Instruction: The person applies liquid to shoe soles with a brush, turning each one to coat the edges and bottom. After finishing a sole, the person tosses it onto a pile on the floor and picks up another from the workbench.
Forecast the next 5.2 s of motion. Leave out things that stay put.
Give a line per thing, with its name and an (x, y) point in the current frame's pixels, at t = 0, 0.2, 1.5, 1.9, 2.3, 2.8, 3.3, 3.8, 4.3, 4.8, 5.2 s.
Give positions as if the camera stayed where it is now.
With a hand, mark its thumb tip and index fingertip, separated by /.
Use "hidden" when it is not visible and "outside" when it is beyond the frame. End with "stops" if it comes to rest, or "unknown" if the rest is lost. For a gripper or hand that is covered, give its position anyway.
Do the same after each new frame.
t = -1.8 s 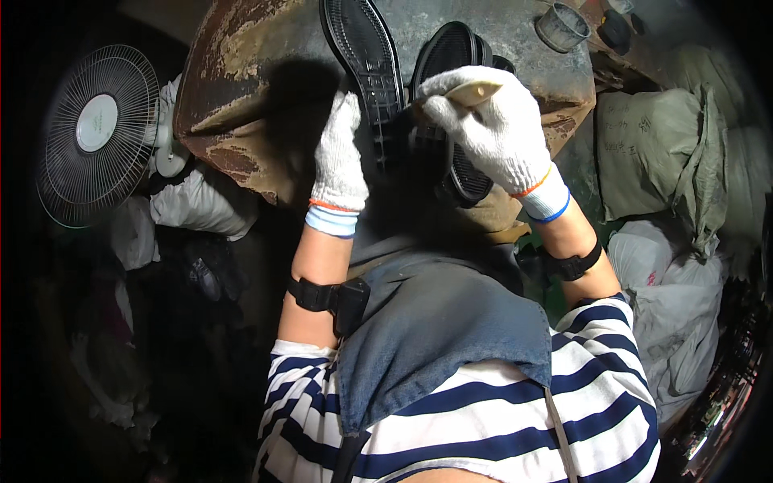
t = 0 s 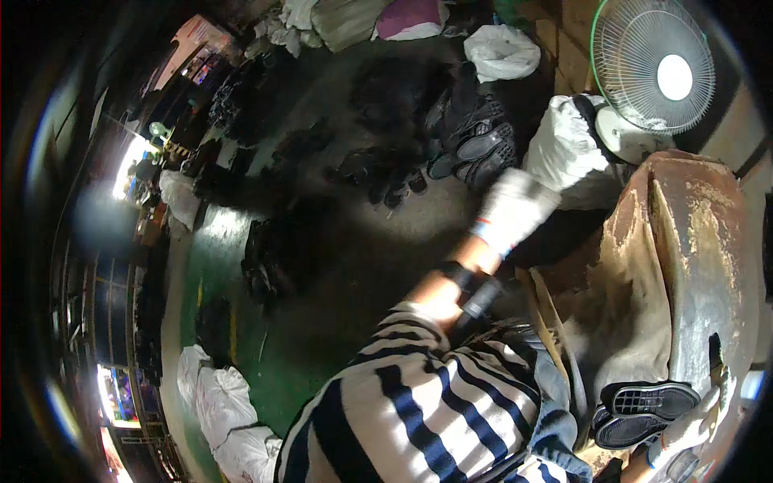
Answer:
wooden-handled brush: (717, 380) (711, 429) (687, 468) (713, 434) (694, 410) (674, 418) (696, 410) (690, 382) (685, 391) (659, 380) (640, 400)
black rubber shoe sole: (650, 398) (655, 405) (728, 379) (693, 409) (679, 394) (692, 364) (672, 384) (660, 378) (656, 370) (671, 357) (686, 325)
left hand: (552, 205)/(551, 203) (640, 380)/(646, 376) (712, 334)/(717, 356) (688, 362)/(682, 402) (675, 352)/(672, 383) (689, 328)/(685, 351) (668, 348)/(664, 382) (653, 346)/(655, 381) (645, 340)/(646, 371) (660, 324)/(669, 354) (678, 283)/(680, 323)

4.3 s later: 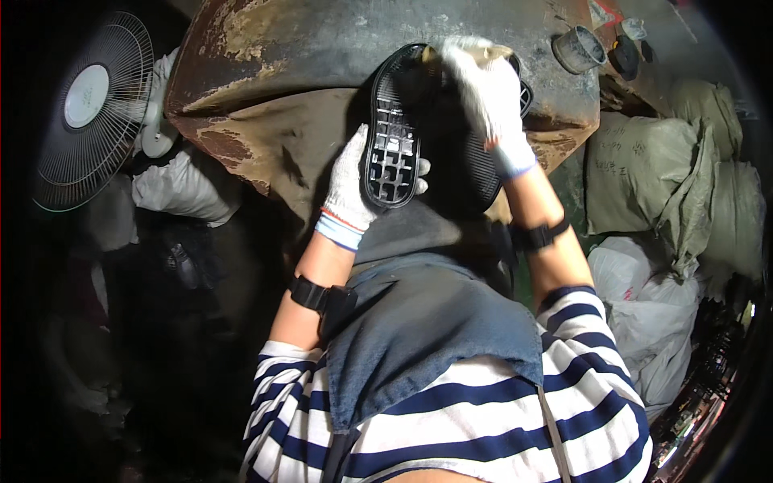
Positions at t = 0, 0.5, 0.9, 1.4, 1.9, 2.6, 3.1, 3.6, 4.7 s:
wooden-handled brush: (457, 58) (401, 133) (429, 161) (384, 128) (454, 87) (438, 70) outside (537, 45) (606, 46)
black rubber shoe sole: (397, 123) (374, 105) (321, 87) (330, 100) (363, 137) (310, 199) (263, 477) hidden hidden
black rubber shoe sole: (481, 139) (481, 139) (481, 139) (481, 139) (481, 139) (481, 139) (481, 139) (481, 139) (415, 34)
black rubber shoe sole: (521, 97) (521, 97) (521, 97) (521, 97) (521, 97) hidden hidden hidden outside
left hand: (362, 128)/(407, 126) (338, 112)/(382, 97) (278, 94)/(335, 83) (295, 119)/(311, 96) (321, 157)/(352, 134) (291, 226)/(326, 211) (273, 468)/(235, 450) (443, 127)/(447, 99) (408, 22)/(420, 4)
right hand: (451, 57)/(448, 58) (389, 142)/(386, 126) (420, 166)/(419, 140) (370, 139)/(375, 124) (435, 87)/(442, 80) (443, 79)/(427, 53) outside (539, 141)/(524, 89) (603, 40)/(604, 37)

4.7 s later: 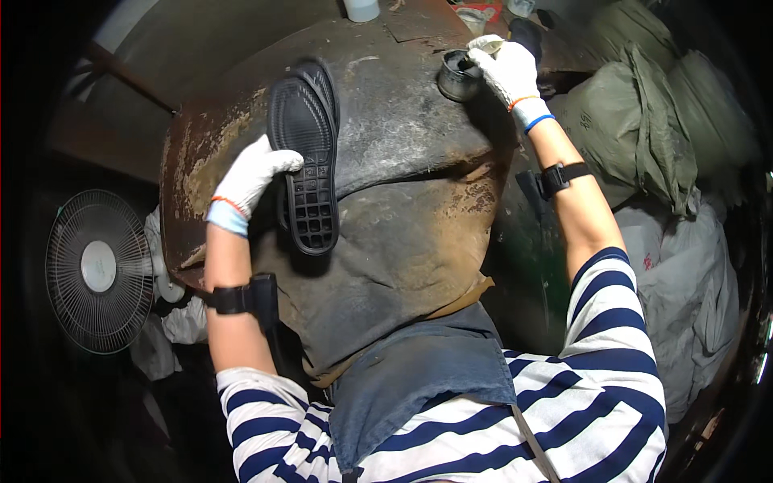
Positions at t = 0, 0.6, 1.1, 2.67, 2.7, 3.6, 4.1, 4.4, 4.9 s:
wooden-handled brush: (481, 54) (466, 61) (473, 45) (410, 188) (416, 175) (423, 135) (434, 126) (401, 179) (394, 253)
black rubber shoe sole: (306, 163) (312, 176) (239, 197) (352, 183) (356, 191) (398, 218) (389, 220) (380, 225) (324, 195)
black rubber shoe sole: (319, 103) (312, 147) (307, 184) stops
left hand: (295, 157)/(302, 130) (295, 188)/(287, 194) (245, 210)/(271, 200) (308, 186)/(342, 176) (313, 187)/(348, 179) (368, 214)/(404, 208) (363, 220)/(398, 215) (355, 227)/(388, 223) (298, 196)/(343, 184)
right hand: (473, 51)/(476, 46) (467, 56)/(467, 68) (473, 49)/(466, 46) (398, 198)/(394, 191) (403, 185)/(400, 178) (411, 143)/(419, 140) (426, 131)/(428, 136) (393, 181)/(390, 174) (393, 257)/(388, 234)

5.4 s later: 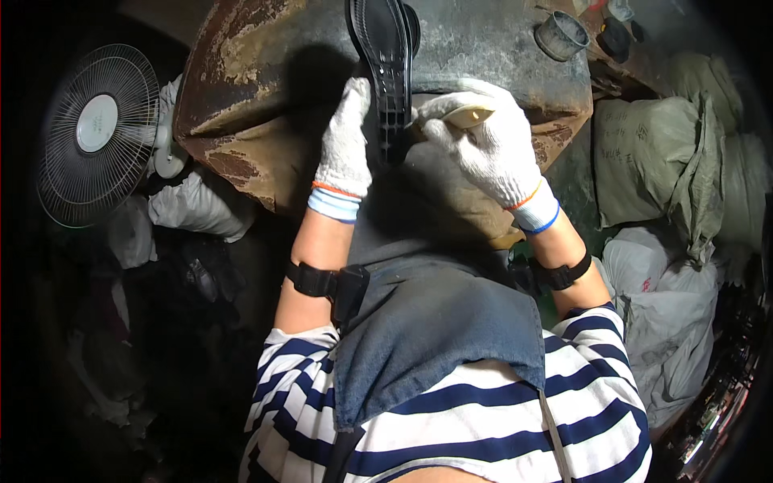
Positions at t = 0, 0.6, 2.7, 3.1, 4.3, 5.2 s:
wooden-handled brush: (441, 120) (499, 83) (565, 32) (612, 33) (492, 58) (474, 40)
black rubber shoe sole: (386, 72) (403, 157) hidden hidden hidden hidden
black rubber shoe sole: (409, 34) (409, 34) (372, 63) (368, 8) (410, 56) (432, 113)
left hand: (355, 83)/(388, 76) (365, 152)/(414, 164) (349, 75)/(366, 69) (311, 25)/(399, 9) (367, 45)/(409, 50) (399, 105)/(443, 110)
right hand: (428, 135)/(426, 123) (486, 82)/(487, 73) (561, 36)/(567, 34) (616, 33)/(613, 21) (474, 63)/(471, 53) (460, 42)/(467, 40)

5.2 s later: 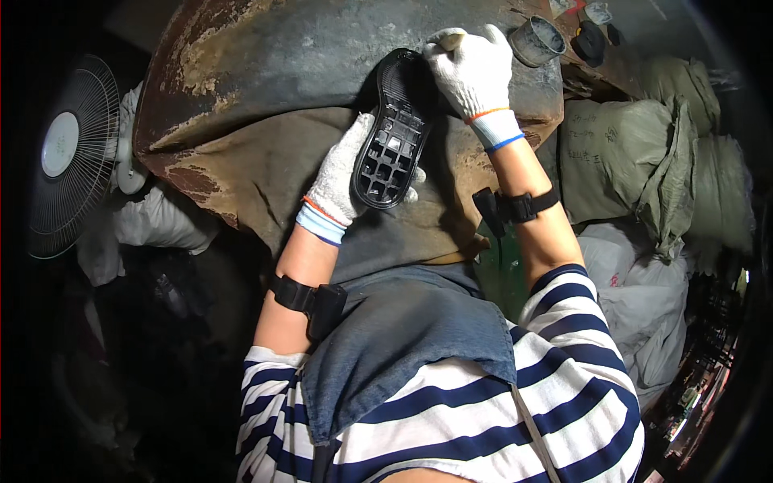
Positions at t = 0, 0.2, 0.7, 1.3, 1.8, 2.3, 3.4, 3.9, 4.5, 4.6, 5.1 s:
wooden-handled brush: (444, 45) (459, 84) (423, 60) (385, 133) (383, 169) (420, 94) (384, 51) (372, 1) (569, 14) (545, 12) (547, 43)
black rubber shoe sole: (396, 128) (391, 128) (381, 133) (351, 115) (313, 98) (340, 110) (255, 225) outside hidden hidden hidden
left hand: (362, 117)/(408, 121) (360, 120)/(400, 125) (351, 121)/(391, 126) (323, 113)/(367, 99) (273, 96)/(322, 92) (305, 131)/(336, 113) (231, 224)/(265, 223) (253, 475)/(216, 455) (215, 235)/(217, 226) (206, 262)/(213, 239) (205, 295)/(217, 273)
right hand: (429, 47)/(437, 45) (444, 84)/(451, 86) (418, 56)/(415, 57) (369, 142)/(367, 127) (375, 183)/(375, 163) (404, 97)/(410, 84) (394, 47)/(370, 25) outside (575, 39)/(576, 15) (556, 33)/(557, 18) (561, 37)/(555, 25)

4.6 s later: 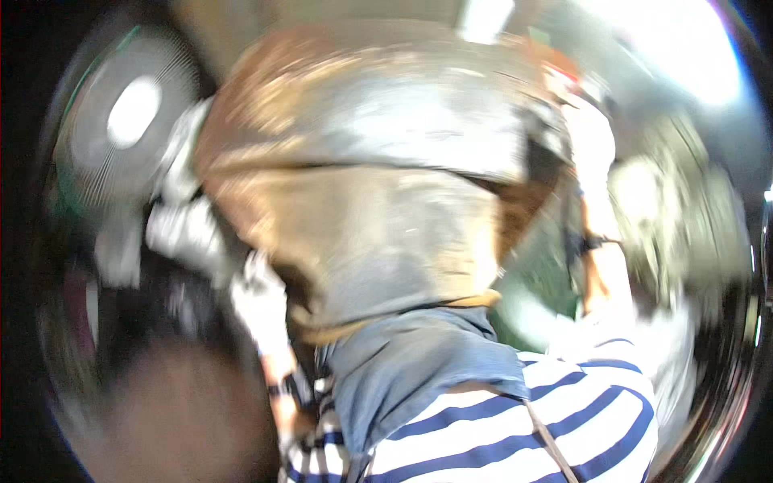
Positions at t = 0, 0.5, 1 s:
wooden-handled brush: (572, 106) (573, 132) (567, 120)
left hand: (248, 267)/(260, 249) (233, 299)/(252, 283) (260, 169)/(255, 158)
right hand: (580, 124)/(581, 111) (583, 127)/(579, 117) (412, 146)/(407, 127)

